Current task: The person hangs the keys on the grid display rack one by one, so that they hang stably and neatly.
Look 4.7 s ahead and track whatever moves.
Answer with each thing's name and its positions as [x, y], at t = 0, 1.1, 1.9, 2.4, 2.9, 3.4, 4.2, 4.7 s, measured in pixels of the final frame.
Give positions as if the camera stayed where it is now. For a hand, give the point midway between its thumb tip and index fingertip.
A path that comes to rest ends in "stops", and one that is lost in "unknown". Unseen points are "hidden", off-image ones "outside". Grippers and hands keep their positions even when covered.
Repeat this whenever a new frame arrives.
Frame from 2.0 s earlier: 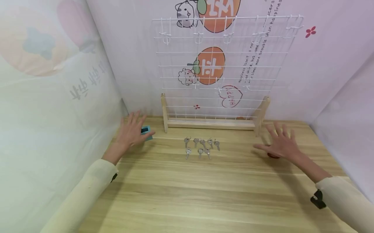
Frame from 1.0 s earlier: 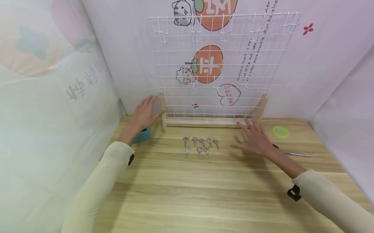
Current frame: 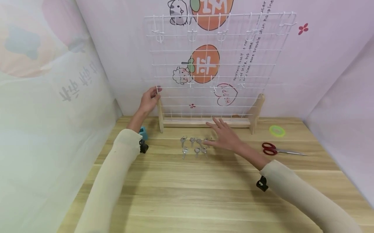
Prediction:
silver key with ring: [182, 141] [182, 141] [183, 138] [177, 127] [172, 109] [166, 80] [156, 38] [158, 41]
right hand: [209, 132] [189, 135] [187, 132] [181, 122] [176, 102] [169, 71] [160, 28] [163, 32]

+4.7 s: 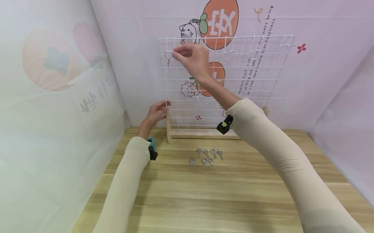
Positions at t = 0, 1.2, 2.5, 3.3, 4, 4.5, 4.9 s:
silver key with ring: [199, 152] [199, 152] [199, 152] [199, 151] [199, 151] [198, 147] [197, 139]
right hand: [177, 52] [200, 104] [206, 141] [202, 150] [202, 150] [201, 143] [200, 134]

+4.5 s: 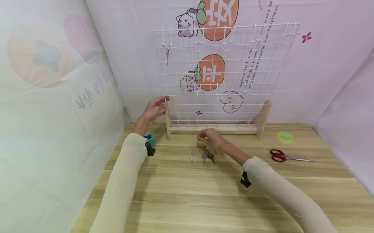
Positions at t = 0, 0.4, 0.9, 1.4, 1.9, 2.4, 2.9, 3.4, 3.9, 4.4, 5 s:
silver key with ring: [198, 144] [196, 135] [197, 116] [200, 92] [202, 54] [201, 48] [199, 53] stops
right hand: [201, 139] [200, 130] [200, 108] [203, 82] [206, 44] [206, 37] [208, 42] [211, 62] [213, 94] [212, 118] [211, 137]

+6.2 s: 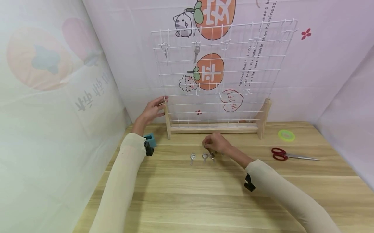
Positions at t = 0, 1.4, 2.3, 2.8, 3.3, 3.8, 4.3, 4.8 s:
silver key with ring: [206, 147] [209, 125] [224, 74] [231, 51] [228, 51] [226, 50] stops
right hand: [207, 145] [213, 121] [231, 67] [237, 39] [237, 41] [239, 53] [238, 79] [230, 104]

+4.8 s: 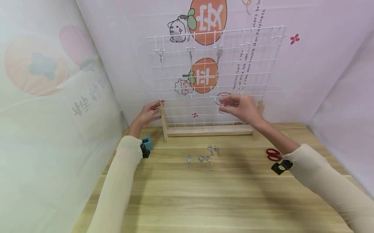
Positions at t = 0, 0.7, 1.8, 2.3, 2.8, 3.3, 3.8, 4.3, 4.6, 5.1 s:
silver key with ring: [210, 150] [210, 150] [210, 148] [208, 146] [210, 140] [217, 130] [226, 116] [242, 90] [252, 67] [254, 49]
right hand: [224, 106] [219, 132] [213, 145] [212, 141] [214, 136] [221, 126] [231, 112] [248, 86] [259, 59] [261, 41]

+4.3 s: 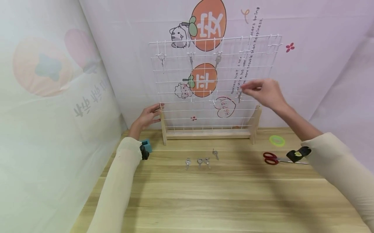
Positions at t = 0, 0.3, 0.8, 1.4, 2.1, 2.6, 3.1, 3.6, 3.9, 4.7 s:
silver key with ring: [240, 95] [250, 72] [252, 56] [244, 59] stops
right hand: [246, 90] [257, 65] [259, 48] [259, 52] [247, 81] [236, 106] [229, 121] [224, 134] [222, 141] [217, 150]

